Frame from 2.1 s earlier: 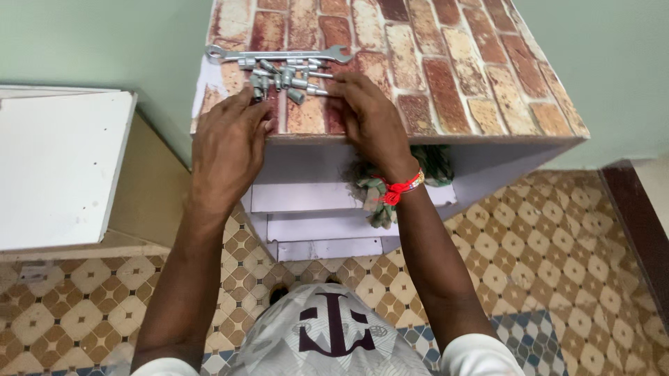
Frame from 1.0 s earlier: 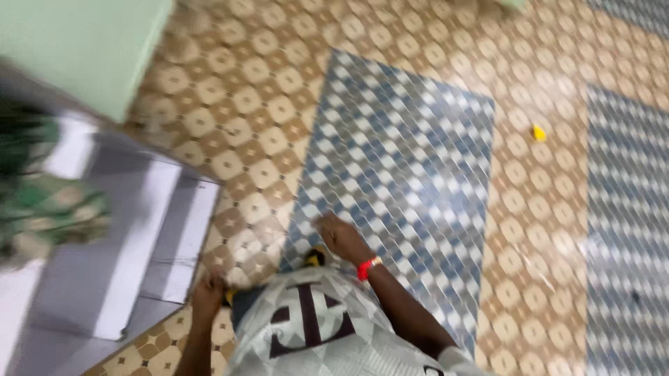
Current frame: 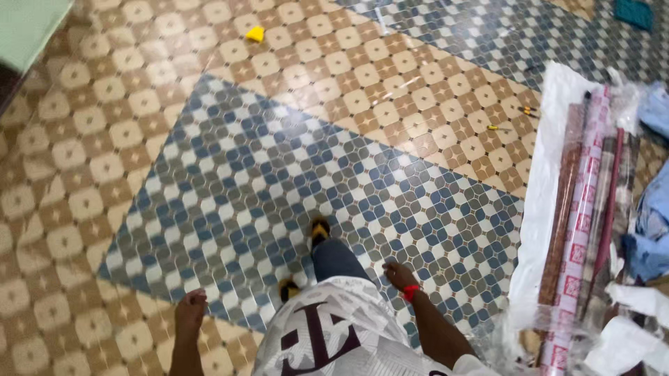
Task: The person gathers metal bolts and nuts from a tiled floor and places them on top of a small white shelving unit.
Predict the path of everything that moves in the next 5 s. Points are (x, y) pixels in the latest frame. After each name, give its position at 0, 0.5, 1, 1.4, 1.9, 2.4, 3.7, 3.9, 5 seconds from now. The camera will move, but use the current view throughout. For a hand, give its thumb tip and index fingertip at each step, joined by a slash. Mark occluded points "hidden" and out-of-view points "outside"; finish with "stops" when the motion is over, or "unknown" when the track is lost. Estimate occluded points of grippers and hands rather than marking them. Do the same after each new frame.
left hand: (210, 288)/(210, 287) (250, 175)/(247, 180) (249, 74)/(249, 83) outside outside outside outside outside outside
right hand: (381, 268)/(380, 264) (371, 173)/(369, 172) (363, 85)/(363, 89) (365, 48)/(364, 54) outside outside outside outside outside

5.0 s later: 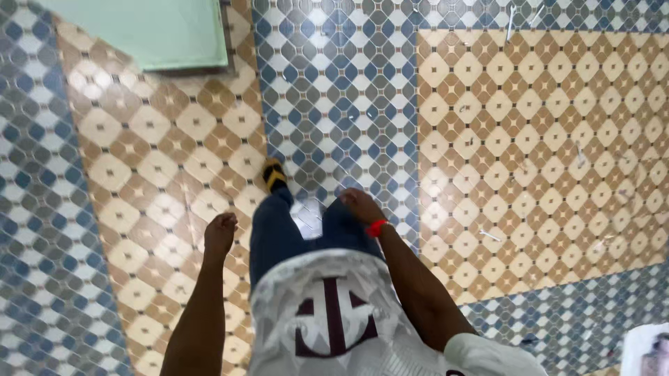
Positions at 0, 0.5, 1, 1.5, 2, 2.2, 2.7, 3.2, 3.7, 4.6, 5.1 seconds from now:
small metal socket: hidden (283, 123) (283, 123) (282, 95) hidden hidden hidden hidden hidden hidden hidden
left hand: (234, 216)/(235, 213) (247, 129)/(243, 127) (249, 105)/(242, 96) (244, 107)/(242, 106) (262, 85)/(266, 87) (276, 92)/(280, 98) (303, 120)/(304, 127) (301, 97)/(301, 105) (282, 79)/(272, 70) (286, 79)/(279, 71) (286, 83)/(284, 80)
right hand: (345, 196)/(341, 192) (291, 127)/(290, 125) (276, 116)/(277, 107) (278, 109)/(279, 109) (294, 82)/(295, 73) (345, 119)/(346, 116) (336, 154)/(338, 153) (340, 112)/(347, 108) (364, 110)/(365, 105) (367, 117)/(371, 114) (354, 82)/(353, 82)

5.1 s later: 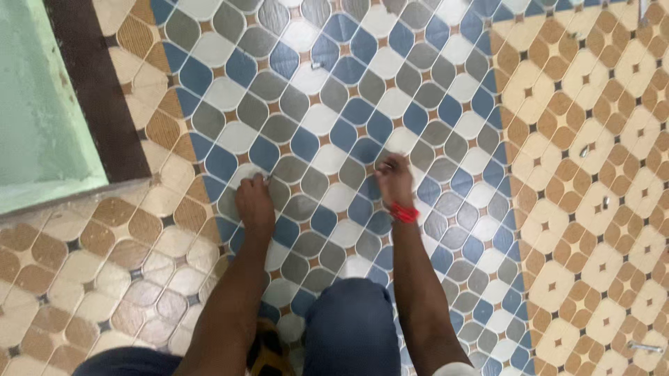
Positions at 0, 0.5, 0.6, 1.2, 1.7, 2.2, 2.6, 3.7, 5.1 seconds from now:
long metal socket bit: (266, 179) (267, 183) (267, 181) (270, 181) (268, 181) (254, 199) outside hidden hidden
small metal socket: (317, 65) (317, 65) (319, 74) (324, 115) (338, 137) hidden hidden hidden hidden
handful of metal sockets: (387, 166) hidden hidden hidden hidden (375, 272) outside hidden hidden
left hand: (265, 183)/(261, 179) (266, 184)/(262, 180) (267, 185)/(262, 181) (268, 183)/(264, 180) (266, 183)/(262, 178) (261, 194)/(256, 194) outside/(357, 370) unknown
right hand: (397, 157)/(393, 158) (326, 98)/(315, 66) (325, 103)/(316, 77) (320, 129)/(318, 117) (338, 150)/(337, 142) (379, 258)/(366, 259) outside unknown

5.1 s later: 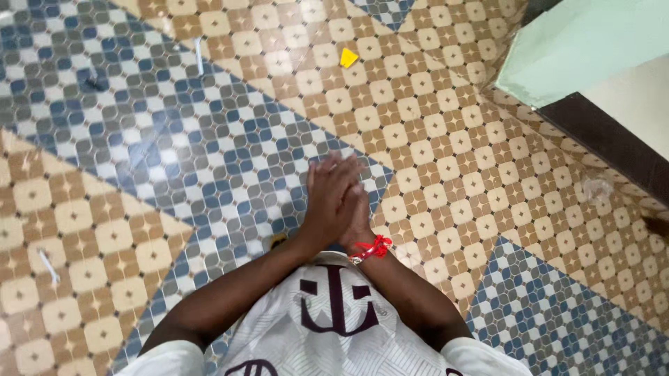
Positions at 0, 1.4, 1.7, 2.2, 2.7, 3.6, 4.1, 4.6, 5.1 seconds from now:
left hand: (351, 185)/(355, 164) outside outside outside outside outside outside outside outside
right hand: (352, 176)/(334, 162) outside outside outside outside outside outside outside outside

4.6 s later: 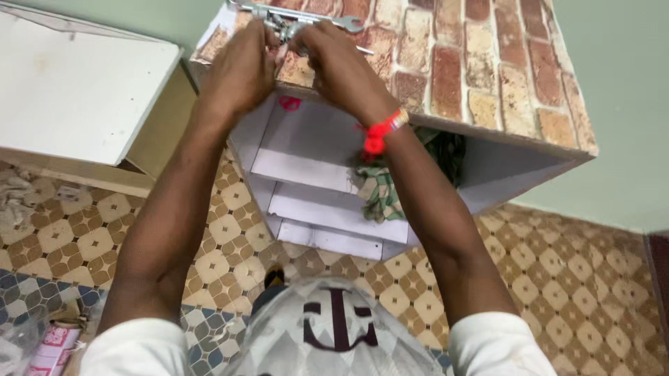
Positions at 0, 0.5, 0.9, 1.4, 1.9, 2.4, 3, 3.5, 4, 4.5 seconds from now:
handful of metal sockets: (290, 33) (288, 52) (289, 53) hidden hidden hidden hidden hidden hidden hidden
left hand: (278, 55)/(269, 45) (260, 64)/(263, 42) (266, 76)/(266, 63) (301, 259)/(303, 261) (393, 316)/(396, 315) outside outside outside outside unknown
right hand: (311, 64)/(297, 45) (319, 71)/(304, 54) (336, 81)/(324, 67) (355, 320)/(351, 307) outside outside outside outside outside unknown

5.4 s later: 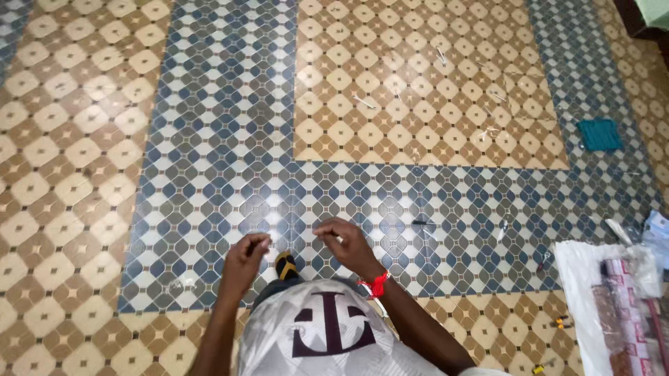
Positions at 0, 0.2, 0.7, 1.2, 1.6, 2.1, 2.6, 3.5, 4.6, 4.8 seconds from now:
left hand: (266, 239)/(268, 233) (257, 165)/(261, 160) (256, 46)/(260, 47) outside outside outside outside outside outside outside
right hand: (323, 232)/(316, 231) (326, 176)/(321, 172) (312, 24)/(310, 20) outside outside outside outside outside outside outside

